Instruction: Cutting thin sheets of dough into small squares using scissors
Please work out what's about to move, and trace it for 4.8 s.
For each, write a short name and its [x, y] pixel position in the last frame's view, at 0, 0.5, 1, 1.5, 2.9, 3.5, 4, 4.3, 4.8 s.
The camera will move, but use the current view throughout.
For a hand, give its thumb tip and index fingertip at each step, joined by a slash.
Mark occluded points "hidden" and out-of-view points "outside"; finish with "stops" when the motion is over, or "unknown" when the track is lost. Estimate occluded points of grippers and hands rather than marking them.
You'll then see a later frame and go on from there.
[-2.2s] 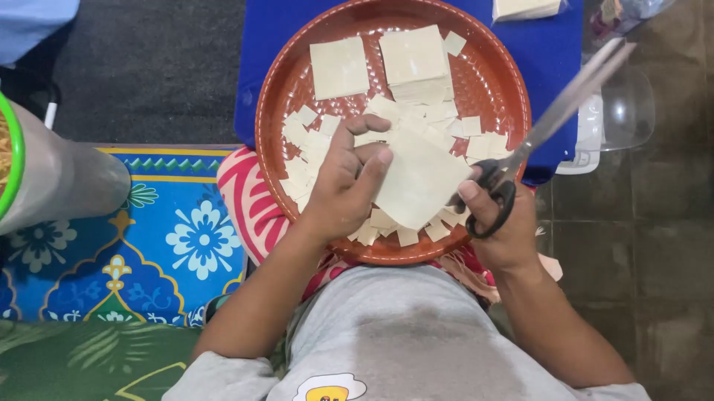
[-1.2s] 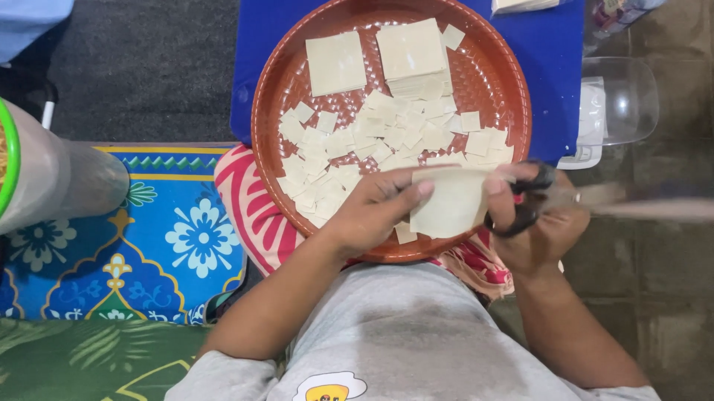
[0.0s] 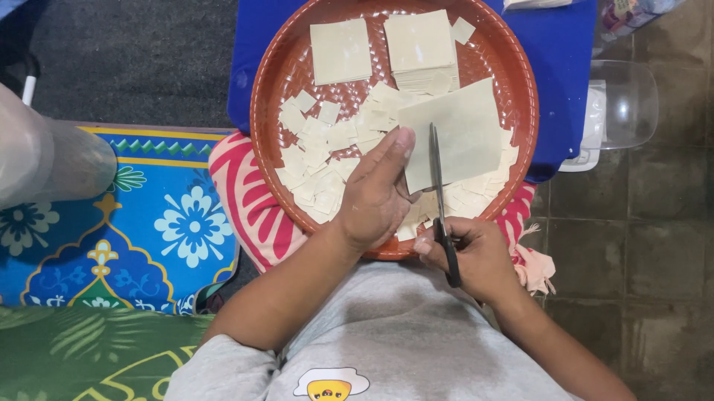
black-handled scissors: [441, 205] [443, 190] [432, 197] [423, 218] [434, 220] [421, 229] [425, 227] [433, 233] [434, 231]
thin pale dough sheet: [452, 135] [453, 141] [439, 132] [413, 89] [396, 97] [410, 94] [425, 102] [444, 118] [446, 118]
left hand: [395, 137]/[426, 142] [398, 147]/[432, 152] [394, 133]/[422, 108] [360, 90]/[397, 69] [341, 92]/[372, 68] [353, 86]/[395, 49] [369, 98]/[409, 56] [426, 148]/[403, 88] [417, 138]/[413, 87]
right hand: [415, 248]/[422, 246] [418, 234]/[428, 239] [408, 235]/[418, 247] [403, 251]/[413, 267] [417, 260]/[427, 268] [408, 282]/[410, 270] [411, 277]/[409, 268] [414, 274]/[413, 269] [414, 272]/[415, 272]

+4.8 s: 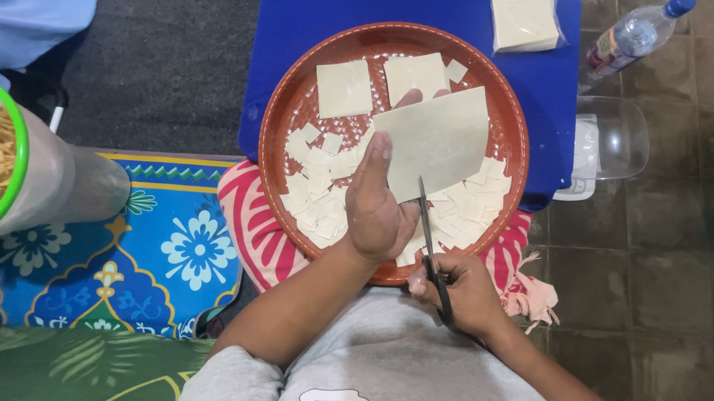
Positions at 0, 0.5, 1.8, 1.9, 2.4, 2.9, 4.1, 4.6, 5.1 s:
black-handled scissors: [430, 247] [429, 249] [436, 239] [436, 237] [447, 226] [447, 224] [441, 223] [437, 237] [454, 259]
thin pale dough sheet: [434, 143] [434, 147] [447, 161] [449, 162] [464, 177] [464, 177] [457, 177] [422, 154] [412, 153]
left hand: [409, 160]/[403, 116] [373, 141]/[421, 103] [392, 157]/[432, 108] [389, 159]/[428, 115] [408, 168]/[449, 128] [405, 173]/[442, 122] [400, 175]/[425, 124] [355, 147]/[391, 105] [387, 152]/[401, 113]
right hand: [410, 287]/[412, 288] [410, 289]/[414, 291] [411, 282]/[423, 278] [412, 283]/[426, 278] [424, 276]/[426, 260] [420, 275]/[430, 270] [420, 269]/[434, 277] [423, 289]/[419, 269] [462, 317]/[447, 289]

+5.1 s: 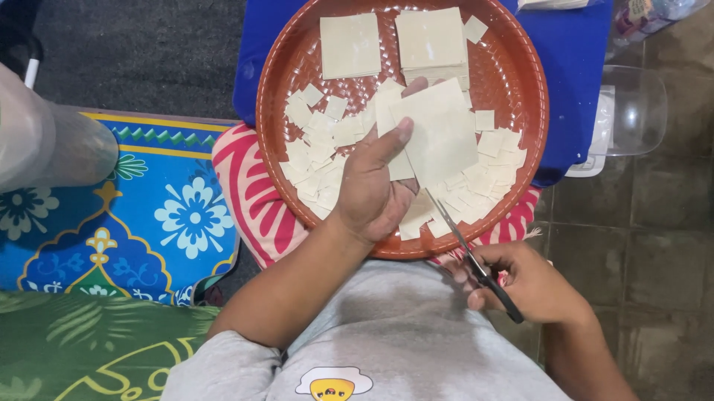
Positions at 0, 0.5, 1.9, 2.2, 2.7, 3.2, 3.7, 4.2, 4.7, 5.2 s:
black-handled scissors: [464, 245] [473, 243] [471, 238] [469, 235] [470, 234] [472, 233] [475, 233] stops
thin pale dough sheet: [433, 131] [432, 131] [448, 143] [449, 144] [452, 145] [458, 148] [465, 155] [459, 155] [461, 155] [471, 163]
left hand: [407, 129]/[423, 86] [408, 134]/[421, 80] [431, 148]/[444, 89] [428, 148]/[443, 90] [431, 149]/[446, 90] [438, 154]/[452, 98] [447, 162]/[464, 107] [439, 167]/[445, 145] [443, 162]/[451, 152] [461, 170]/[466, 164]
right hand: [470, 305]/[455, 275] [463, 286]/[458, 269] [453, 284]/[453, 265] [451, 280]/[454, 265] [451, 282]/[454, 265] [452, 280]/[458, 265] [456, 281]/[458, 263] [452, 282]/[460, 262] [448, 281]/[459, 267] [455, 277]/[462, 255]

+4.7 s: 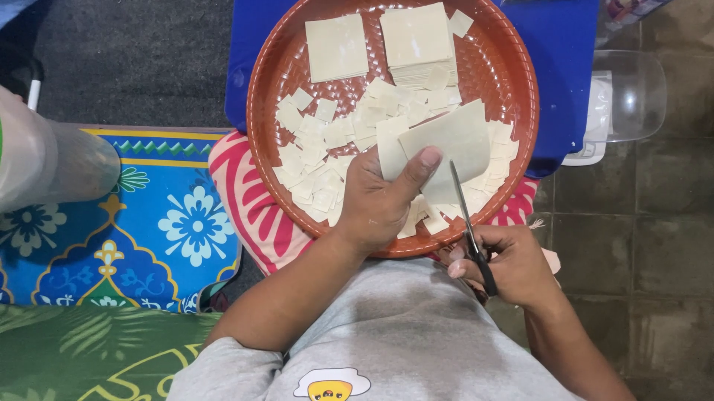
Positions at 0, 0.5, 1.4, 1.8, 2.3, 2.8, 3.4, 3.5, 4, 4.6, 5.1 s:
black-handled scissors: [469, 226] [471, 224] [469, 219] [467, 219] [468, 218] [458, 202] [519, 158] [509, 145] [554, 135] [531, 157] [460, 205]
thin pale dough sheet: [444, 150] [454, 158] [451, 166] [448, 167] [451, 166] [435, 162] [427, 167] [433, 178] [441, 174] [384, 99] [407, 100]
left hand: [426, 158]/[435, 148] [443, 166]/[449, 159] [446, 172]/[450, 169] [443, 172]/[446, 173] [446, 171]/[448, 173] [433, 146]/[440, 148] [441, 161]/[429, 148] [448, 175]/[437, 161] [449, 188]/[442, 180] [416, 106]/[414, 85] [419, 118]/[422, 93]
right hand: [443, 277]/[453, 262] [449, 272]/[456, 251] [443, 266]/[453, 255] [443, 267]/[454, 261] [447, 261]/[459, 260] [440, 236]/[456, 251] [470, 192]/[477, 192] [462, 180]/[470, 178] [491, 147]/[500, 151] [472, 182]/[475, 174] [431, 253]/[427, 223]

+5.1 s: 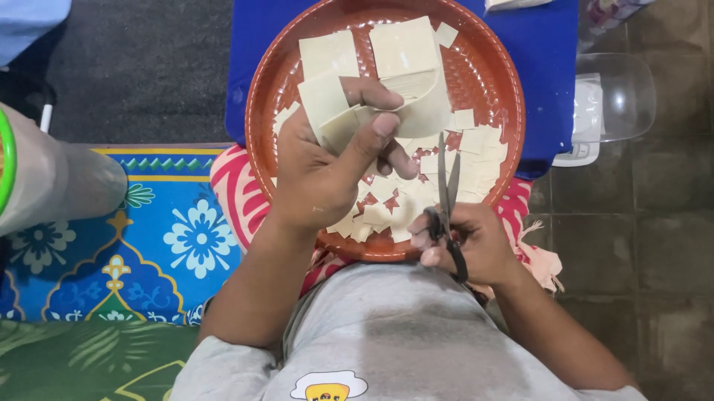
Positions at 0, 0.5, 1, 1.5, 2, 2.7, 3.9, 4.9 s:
black-handled scissors: [446, 209] [445, 209] [446, 193] [437, 195] [435, 195] [438, 190] [516, 166] [439, 198]
thin pale dough sheet: [377, 113] [390, 117] [397, 143] [391, 142] [390, 138] [391, 138] [415, 154] [394, 102]
left hand: [389, 128]/[392, 105] [374, 126]/[382, 99] [410, 160]/[406, 124] [408, 155]/[404, 134] [407, 153]/[402, 131] [411, 153]/[406, 130] [429, 170]/[422, 149] [402, 108]/[394, 95]
right hand: [420, 258]/[416, 228] [422, 253]/[417, 227] [417, 237]/[417, 212] [415, 245]/[414, 220] [411, 243]/[415, 220] [413, 237]/[419, 226] [460, 180]/[468, 185] [418, 247]/[419, 228]

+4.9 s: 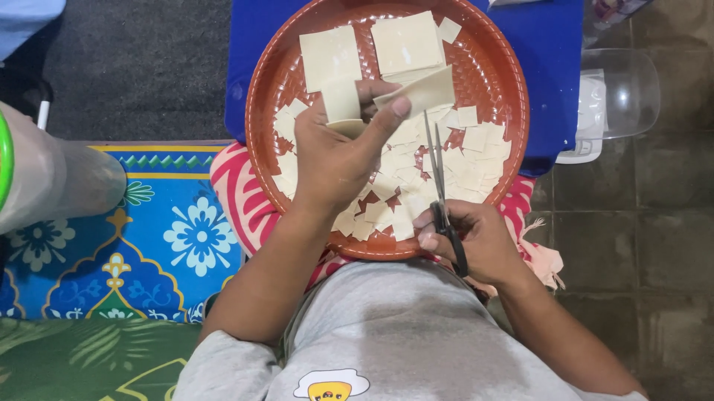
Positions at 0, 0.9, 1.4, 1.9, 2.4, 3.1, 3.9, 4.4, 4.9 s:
black-handled scissors: [442, 195] [443, 188] [442, 186] [440, 183] [451, 165] [486, 154] [513, 137] [482, 180] [457, 203]
thin pale dough sheet: [396, 98] [407, 116] [406, 116] [383, 114] [397, 125] [398, 155] [422, 173] [408, 124] [428, 125]
left hand: [404, 104]/[396, 90] [417, 122]/[408, 107] [419, 125]/[407, 108] [417, 119]/[403, 106] [426, 120]/[426, 130] [423, 137]/[428, 115] [421, 167]/[422, 155] [400, 119]/[410, 111] [420, 123]/[425, 110]
right hand: [420, 245]/[421, 225] [418, 234]/[425, 223] [418, 231]/[427, 227] [420, 223]/[432, 230] [413, 205]/[424, 193] [436, 187]/[448, 185] [463, 173]/[472, 174] [440, 219]/[447, 197] [425, 248]/[430, 221]

